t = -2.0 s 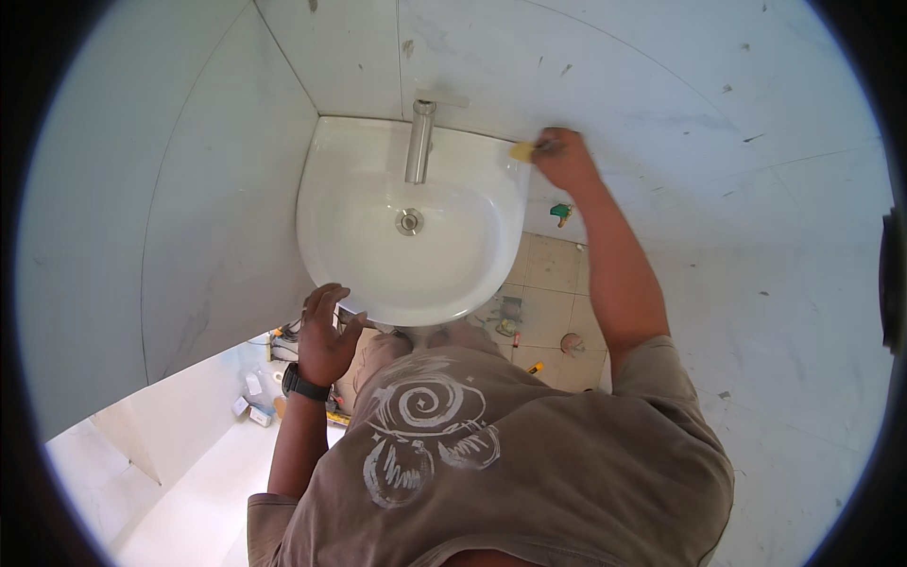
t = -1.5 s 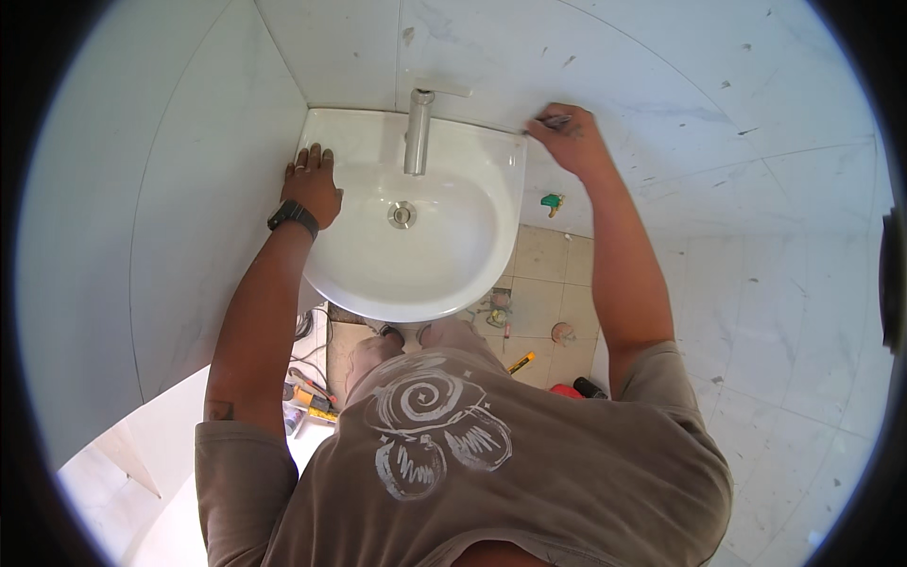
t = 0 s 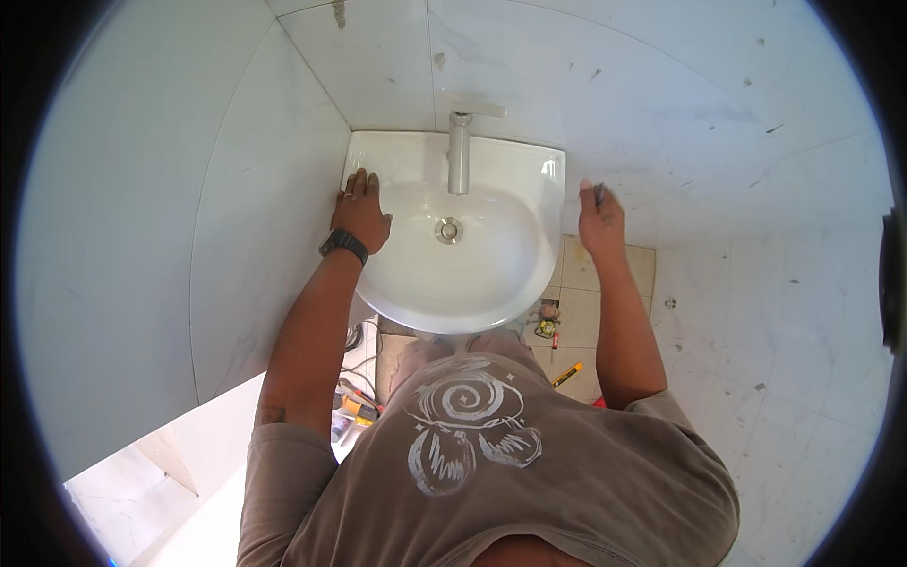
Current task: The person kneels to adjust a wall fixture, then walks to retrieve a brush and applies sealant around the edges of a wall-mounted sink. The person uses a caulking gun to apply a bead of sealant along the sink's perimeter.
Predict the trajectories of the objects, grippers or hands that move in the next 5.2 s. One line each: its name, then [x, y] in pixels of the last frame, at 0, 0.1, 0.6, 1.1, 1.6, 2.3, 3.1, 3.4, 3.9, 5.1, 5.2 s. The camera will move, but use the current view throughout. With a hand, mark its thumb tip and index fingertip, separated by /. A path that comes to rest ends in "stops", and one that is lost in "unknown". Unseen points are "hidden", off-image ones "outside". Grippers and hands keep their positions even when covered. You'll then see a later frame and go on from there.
paintbrush with dark handle and yellow bristles: [597, 196] [592, 175] [587, 158] [574, 152] [596, 154] [602, 175] [524, 170] [511, 141] [506, 130] hidden hidden
right hand: [579, 179]/[587, 193] [577, 155]/[581, 166] [570, 142]/[574, 141] [583, 159]/[580, 153] [568, 153]/[567, 150] [597, 170]/[595, 168] [523, 182]/[516, 178] [506, 165]/[503, 159] [508, 129]/[507, 133] [405, 130]/[411, 129] [392, 126]/[398, 125]

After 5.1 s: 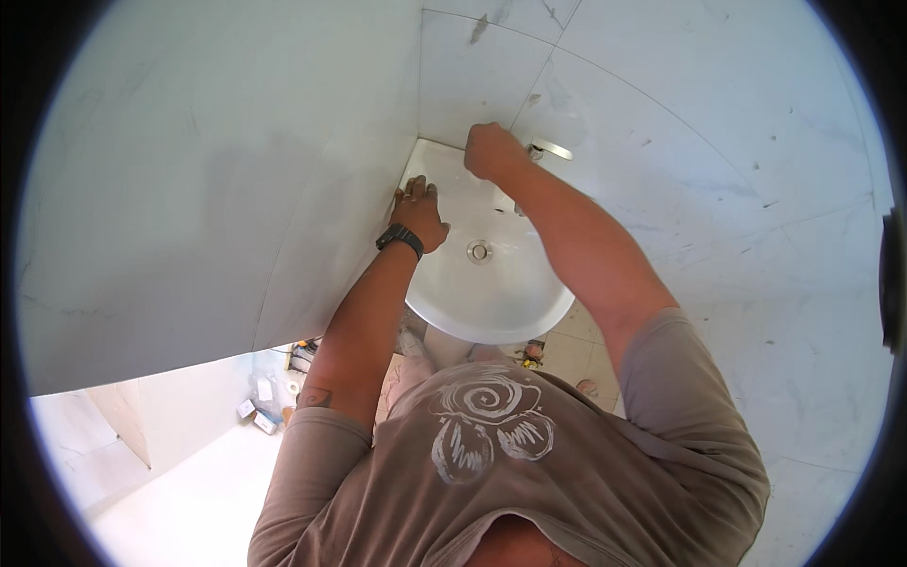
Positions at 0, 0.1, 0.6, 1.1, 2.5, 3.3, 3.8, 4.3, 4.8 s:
paintbrush with dark handle and yellow bristles: hidden hidden [478, 127] [460, 186] [427, 142] [416, 162] [403, 131] [436, 162] [422, 146]
left hand: [443, 226]/[428, 186] [444, 225]/[429, 186] [447, 220]/[429, 184] [466, 182]/[457, 156] [436, 144]/[431, 136] [421, 163]/[405, 165] [432, 139]/[421, 145] [455, 167]/[444, 180] [435, 145]/[428, 137]
right hand: [472, 150]/[475, 150] [461, 143]/[464, 144] [473, 137]/[478, 138] [468, 196]/[464, 174] [556, 67]/[548, 40] stops

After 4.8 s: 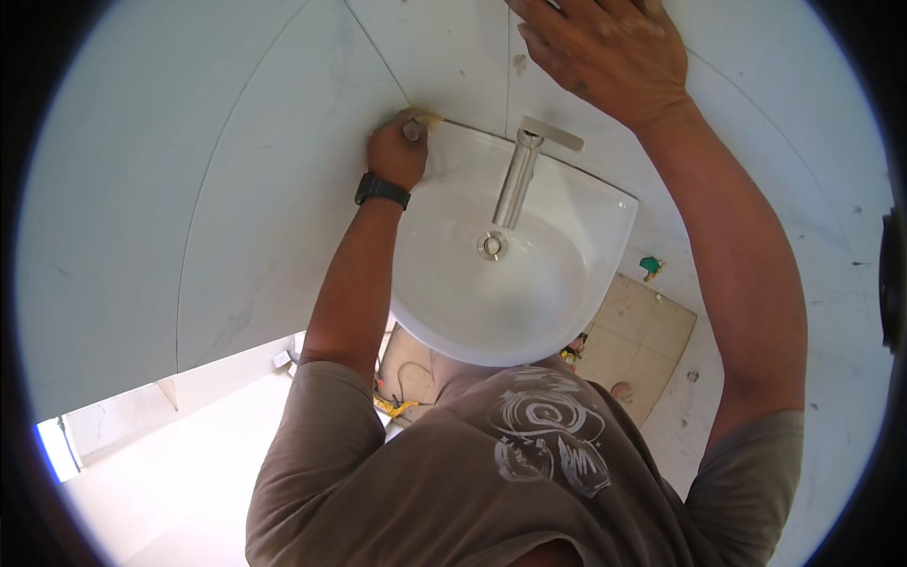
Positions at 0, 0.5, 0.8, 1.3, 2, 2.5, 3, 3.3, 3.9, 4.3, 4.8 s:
paintbrush with dark handle and yellow bristles: [417, 126] [427, 132] [455, 111] [535, 156] [415, 118] [406, 144] [404, 104] [376, 205] [423, 169] [435, 177] [526, 276]
left hand: [431, 124]/[426, 114] [429, 133]/[417, 134] [437, 144]/[410, 123] [496, 154]/[500, 136] [427, 123]/[420, 118] [412, 140]/[407, 133] [417, 109]/[408, 108] [387, 191]/[386, 189] [435, 179]/[427, 180] [448, 189]/[441, 188] [512, 262]/[515, 253]

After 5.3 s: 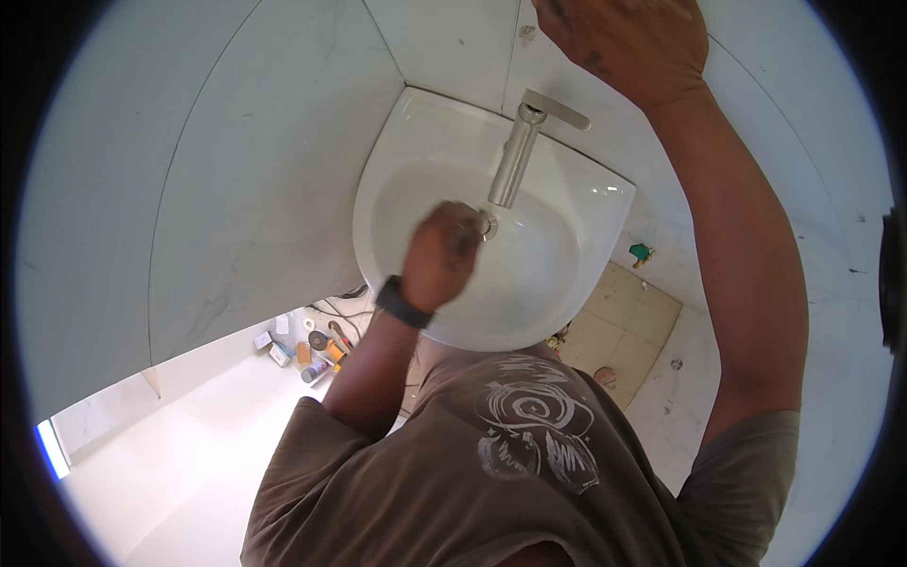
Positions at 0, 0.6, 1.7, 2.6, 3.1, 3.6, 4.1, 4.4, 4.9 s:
paintbrush with dark handle and yellow bristles: [465, 230] [472, 111] [449, 104] [387, 94] [433, 110] [409, 122] [509, 281] [590, 173] [618, 186]
left hand: [470, 224]/[469, 219] [469, 103]/[471, 107] [436, 110]/[444, 97] [405, 90]/[406, 94] [430, 91]/[429, 95] [431, 125]/[425, 122] [489, 296]/[494, 218] [479, 247]/[474, 189] [499, 237]/[504, 185]
right hand: outside outside outside outside outside [560, 52]/outside [501, 286]/[509, 266] [596, 188]/[596, 178] [633, 202]/[635, 197]

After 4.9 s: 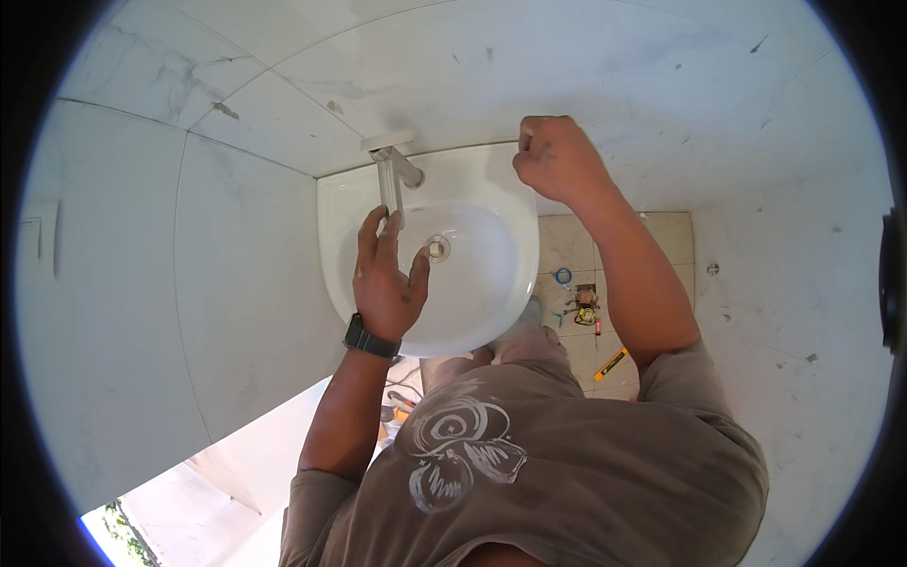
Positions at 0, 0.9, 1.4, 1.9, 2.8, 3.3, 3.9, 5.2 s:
paintbrush with dark handle and yellow bristles: [490, 155] [545, 147] [570, 197] [584, 179] [388, 436] [399, 381] [404, 370] [397, 369]
yellow caulking gun with sealant tube: [430, 437] [430, 437] [430, 437] [430, 437] [430, 437] [430, 437] [428, 436] [451, 452]
left hand: [420, 254]/[397, 215] [418, 282]/[385, 234] [416, 351]/[397, 315] [436, 364]/[420, 334] [395, 453]/[401, 452] [439, 467]/[444, 467] [450, 434]/[448, 442] [476, 441]/[472, 447]
right hand: [517, 158]/[517, 152] [571, 158]/[569, 151] [590, 177]/[589, 181] [599, 193]/[597, 194] [382, 426]/[385, 412] [406, 380]/[416, 375] [420, 371]/[424, 367] [384, 433]/[381, 445]

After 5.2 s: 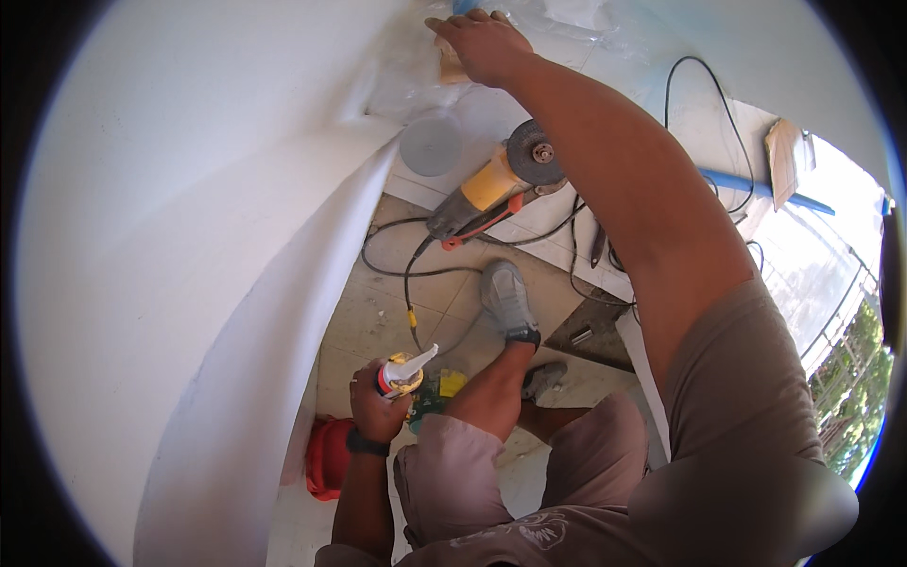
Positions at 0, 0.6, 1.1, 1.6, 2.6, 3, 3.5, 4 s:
yellow caulking gun with sealant tube: [398, 376] [433, 490] hidden hidden hidden hidden hidden hidden
small creased brown cardboard scrap: [453, 62] [709, 249] hidden hidden hidden hidden hidden hidden
left hand: [407, 390]/[384, 362] [441, 442]/[412, 414] outside unknown
right hand: [471, 50]/[433, 20] [707, 208]/[675, 184] unknown

